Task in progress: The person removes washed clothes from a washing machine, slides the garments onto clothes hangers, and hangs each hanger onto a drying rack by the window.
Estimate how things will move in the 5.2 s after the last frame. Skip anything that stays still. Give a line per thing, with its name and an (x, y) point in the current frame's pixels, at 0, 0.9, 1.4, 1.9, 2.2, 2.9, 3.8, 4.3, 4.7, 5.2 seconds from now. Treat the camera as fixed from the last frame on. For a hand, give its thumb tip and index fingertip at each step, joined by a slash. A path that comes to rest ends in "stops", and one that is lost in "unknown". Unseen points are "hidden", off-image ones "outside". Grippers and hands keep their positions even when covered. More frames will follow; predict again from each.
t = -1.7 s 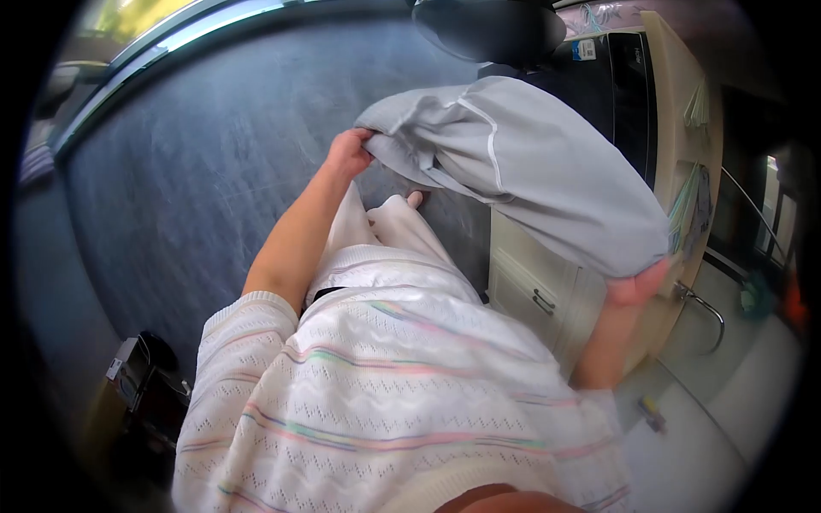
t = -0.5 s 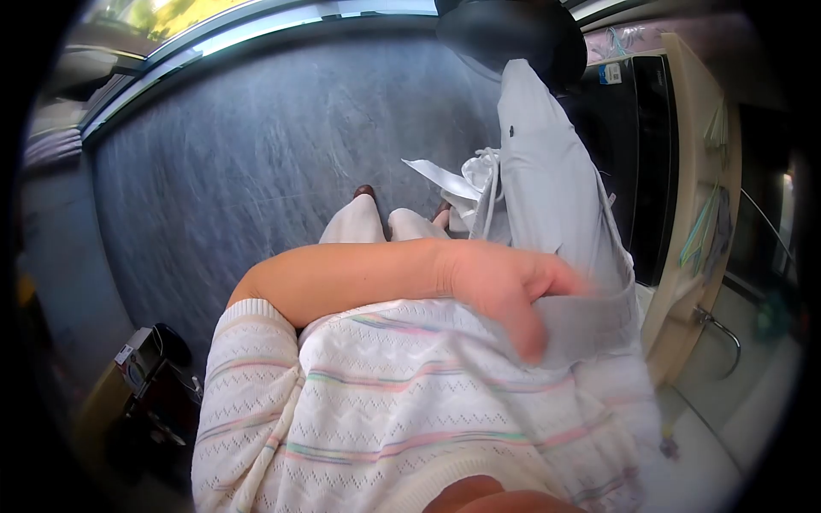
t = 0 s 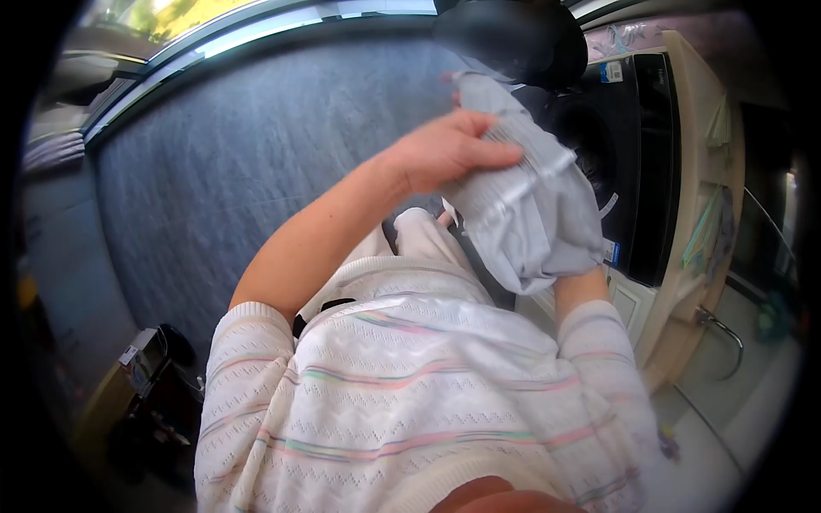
light gray drawstring shorts: (529, 199) (400, 124) (494, 149) (530, 154) (521, 155) (475, 122) (595, 239) (639, 237) (684, 226) (699, 219)
lime green wire hanger: (703, 227) (703, 227) (703, 227) (703, 227) (703, 227) (703, 227) (703, 227) (704, 236) (731, 254) (724, 219)
left hand: (520, 155)/(531, 152) (455, 196)/(485, 140) (442, 161)/(427, 115) (454, 202)/(462, 171) (456, 201)/(450, 166) (331, 49)/(360, 35) (561, 223)/(556, 218) (630, 236)/(624, 232) (700, 201)/(686, 185) (727, 194)/(707, 170)
right hand: (491, 107)/(475, 94) (468, 142)/(475, 107) (561, 130)/(545, 94) (629, 153)/(627, 112) (624, 143)/(618, 104) (635, 168)/(622, 140) (702, 233)/(694, 240) (705, 249)/(699, 255) (741, 260)/(744, 246) (757, 241)/(751, 218)

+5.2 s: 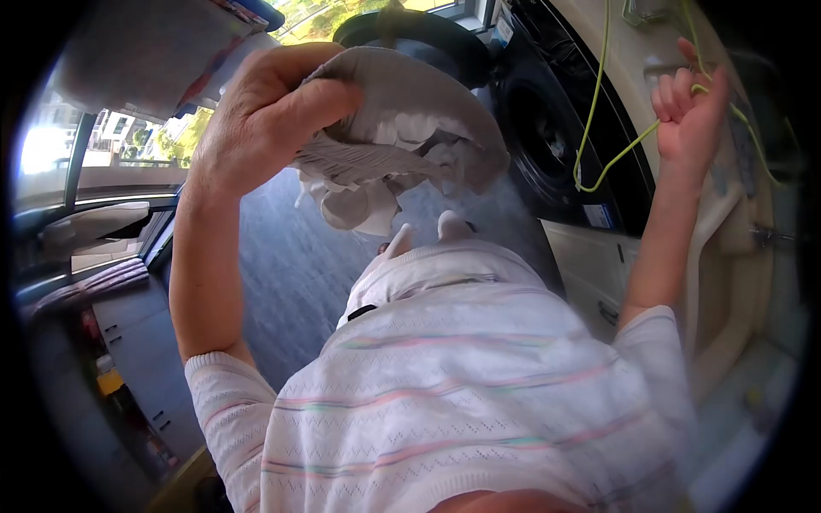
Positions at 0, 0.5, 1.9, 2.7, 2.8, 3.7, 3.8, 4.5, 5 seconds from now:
light gray drawstring shorts: (398, 139) (358, 139) (305, 240) (334, 238) (311, 234) (275, 214) (268, 214) (266, 212) (233, 234)
lime green wire hanger: (648, 83) (503, 64) (360, 183) (348, 180) (322, 179) (242, 169) (243, 169) (239, 174) (248, 147)
left hand: (349, 86)/(363, 81) (249, 67)/(264, 44) (248, 256)/(255, 227) (326, 195)/(318, 159) (298, 180)/(292, 160) (184, 167)/(183, 159) (182, 164)/(181, 158) (180, 176)/(176, 170) (203, 151)/(200, 150)
right hand: (712, 68)/(678, 43) (560, 64)/(548, 99) (332, 178)/(378, 179) (313, 191)/(318, 172) (317, 198)/(313, 158) (377, 108)/(374, 92) (374, 124)/(367, 108) (395, 124)/(402, 113) (246, 179)/(238, 152)

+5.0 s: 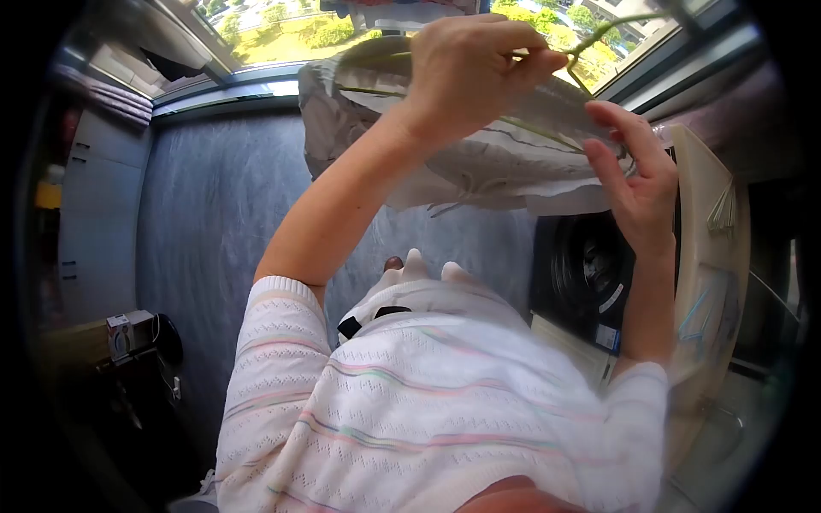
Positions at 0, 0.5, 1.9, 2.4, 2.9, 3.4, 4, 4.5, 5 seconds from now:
light gray drawstring shorts: (462, 151) (427, 129) (401, 161) (448, 142) (302, 47) outside (153, 24) (97, 77) (91, 64)
lime green wire hanger: (532, 96) (507, 93) (510, 123) (538, 93) outside outside outside (83, 50) hidden
left hand: (550, 61)/(533, 53) (551, 43)/(540, 33) (373, 74)/(386, 61) (336, 86)/(345, 52) (210, 8)/outside outside (114, 49)/(111, 43) (70, 96)/(67, 94) unknown
right hand: (590, 138)/(600, 113) (545, 61)/(564, 53) (555, 95)/(541, 87) (565, 66)/(547, 63) outside unknown

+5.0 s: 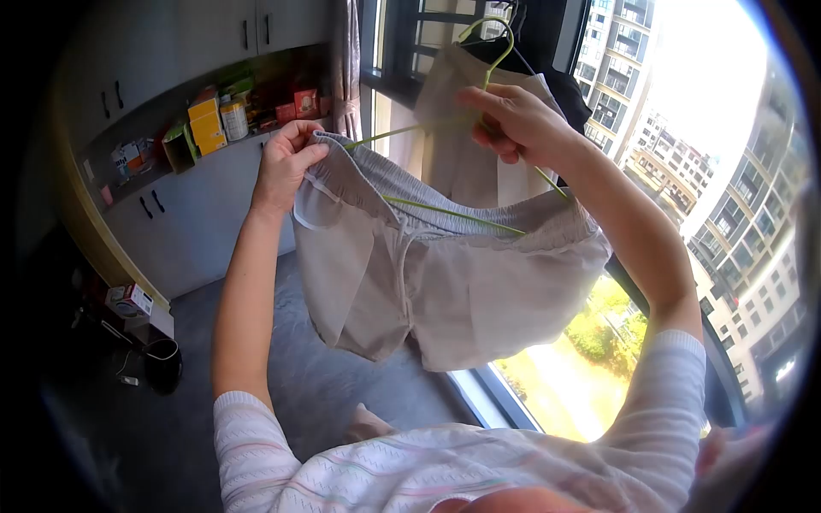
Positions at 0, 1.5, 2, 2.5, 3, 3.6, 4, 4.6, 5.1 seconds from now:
light gray drawstring shorts: (436, 267) (457, 132) (440, 119) (440, 119) (448, 123) (441, 118) (450, 127) (454, 124) (454, 118)
lime green wire hanger: (468, 160) (498, 69) (478, 53) stops
left hand: (324, 148)/(323, 131) (439, 64)/(444, 55) (452, 88)/(459, 82) (460, 73)/(465, 73) (460, 93)/(468, 89) (472, 88)/(481, 93) (477, 95)/(485, 100) (469, 97)/(487, 101) (482, 63)/(489, 69)
right hand: (469, 94)/(461, 107) (507, 37)/(528, 29) (470, 94)/(469, 92) (472, 80)/(478, 82) (507, 67)/(508, 67) (482, 70)/(480, 63) (493, 86)/(495, 85) (490, 103)/(497, 106) (498, 97)/(508, 95)

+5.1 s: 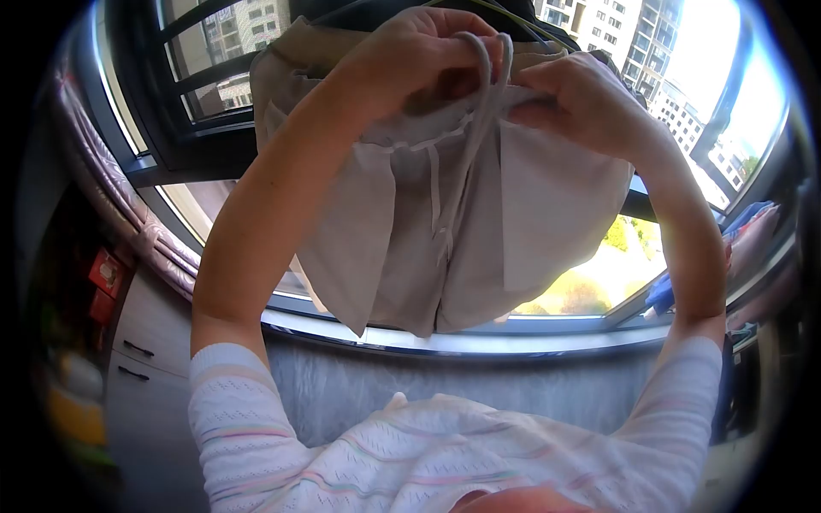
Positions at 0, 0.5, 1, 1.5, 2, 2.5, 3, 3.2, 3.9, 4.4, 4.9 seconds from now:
light gray drawstring shorts: (455, 199) (460, 195) (456, 189) (453, 195) (449, 189) (431, 198) (390, 188) (394, 190) (425, 177) (453, 182) (442, 178)
left hand: (497, 52)/(505, 61) (359, 7)/(377, 14) (301, 21)/(323, 25) (346, 62)/(355, 78) (328, 106)/(340, 114) outside (350, 80)/(371, 54) (319, 108)/(320, 93) (368, 73)/(384, 49) (472, 14)/(477, 44) outside/(337, 22)
right hand: (518, 114)/(528, 102) (588, 120)/(597, 117) (592, 133)/(587, 117) (588, 82)/(586, 73) (666, 102)/(659, 89) (463, 96)/(450, 69) (423, 18)/(405, 45) (449, 3)/(426, 52) outside/(477, 25) (498, 74)/(500, 73) (553, 137)/(566, 134)

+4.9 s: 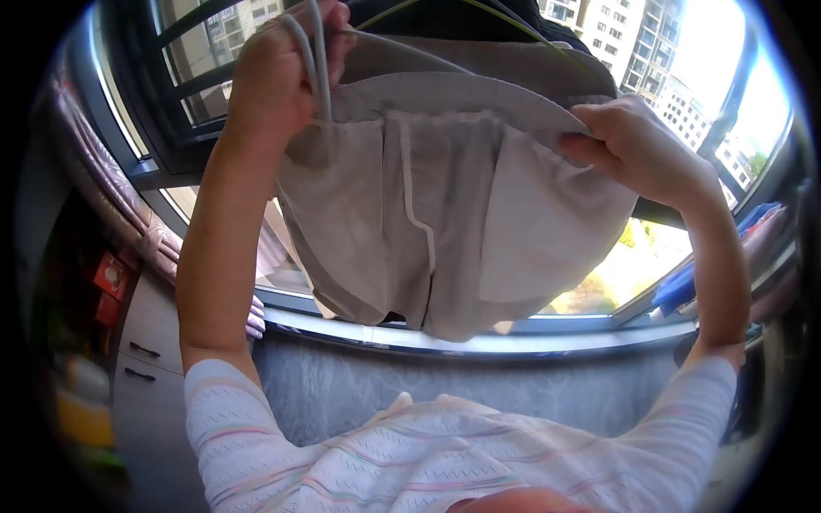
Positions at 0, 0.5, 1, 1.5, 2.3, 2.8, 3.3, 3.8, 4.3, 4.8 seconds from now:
light gray drawstring shorts: (449, 192) (448, 184) (428, 181) (406, 200) (398, 186) (390, 191) (388, 203) (381, 193) (392, 187) (399, 190)
left hand: outside/(334, 26) outside/(318, 16) outside/(303, 8) outside (292, 75)/(303, 59) (276, 78)/(308, 73) (315, 56)/(329, 49) (288, 73)/(303, 56) (313, 53)/(317, 42) (303, 40)/(318, 26)
right hand: (565, 147)/(578, 143) (603, 98)/(573, 60) (604, 94)/(595, 66) (372, 52)/(365, 58) (485, 12)/(471, 42) (449, 6)/(436, 29) (337, 59)/(358, 60) (371, 62)/(381, 59) (408, 64)/(416, 67) (416, 73)/(420, 72)

